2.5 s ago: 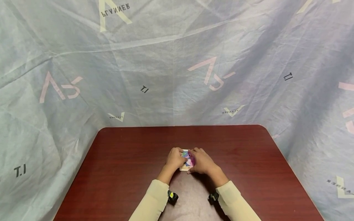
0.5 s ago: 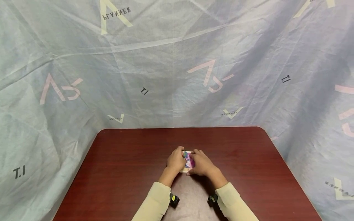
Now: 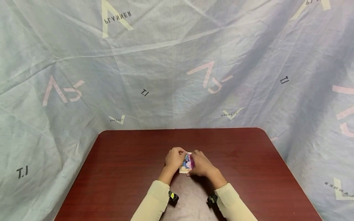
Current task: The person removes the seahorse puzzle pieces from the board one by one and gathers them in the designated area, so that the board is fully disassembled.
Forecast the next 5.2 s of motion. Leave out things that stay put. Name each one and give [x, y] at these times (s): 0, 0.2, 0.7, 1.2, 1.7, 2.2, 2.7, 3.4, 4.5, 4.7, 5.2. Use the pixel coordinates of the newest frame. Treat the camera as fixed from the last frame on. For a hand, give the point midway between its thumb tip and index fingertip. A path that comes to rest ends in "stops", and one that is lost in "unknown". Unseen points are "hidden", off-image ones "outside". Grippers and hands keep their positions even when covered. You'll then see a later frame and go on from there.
blue-green corner puzzle piece: [186, 157] [185, 157] [181, 156] [174, 155] [169, 154] [163, 157] [160, 157] stops
left hand: [188, 153] [188, 153] [182, 149] [175, 148] [170, 148] [164, 151] [161, 152] [157, 151] [161, 151] [166, 149] [177, 154]

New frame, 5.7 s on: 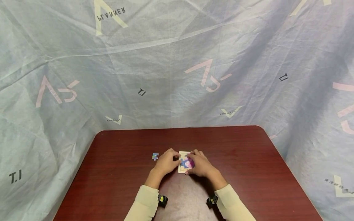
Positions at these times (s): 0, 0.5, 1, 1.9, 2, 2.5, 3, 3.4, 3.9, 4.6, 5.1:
left hand: [183, 159] [187, 160] [188, 161] [188, 160] [188, 160] [188, 160] [189, 157] [189, 157] [189, 157] [190, 158] [192, 158]

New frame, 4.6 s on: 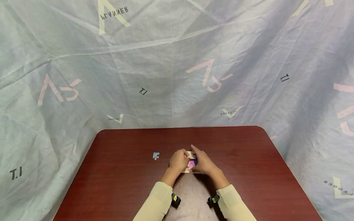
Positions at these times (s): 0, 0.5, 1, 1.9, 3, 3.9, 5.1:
pink seahorse head puzzle piece: [190, 156] [190, 156] [189, 155] [185, 154] [177, 154] [167, 154] [162, 154]
left hand: [190, 158] [193, 157] [190, 155] [188, 153] [179, 152] [168, 152] [163, 151]

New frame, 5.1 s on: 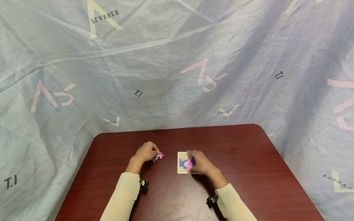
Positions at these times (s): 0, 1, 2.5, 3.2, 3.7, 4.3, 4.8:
left hand: [161, 153] [162, 154] [179, 159] [184, 162] stops

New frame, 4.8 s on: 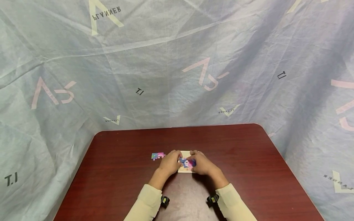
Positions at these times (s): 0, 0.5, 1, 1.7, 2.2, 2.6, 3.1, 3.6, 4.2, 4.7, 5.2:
blue and white edge puzzle piece: [183, 161] [183, 161] [184, 162] [184, 163] [181, 163] [179, 163] [174, 162] [169, 163] [161, 163] [156, 163] [155, 162]
left hand: [184, 162] [184, 162] [185, 161] [184, 161] [180, 160] [178, 160] [174, 160] [168, 159] [162, 159] [156, 159] [153, 159]

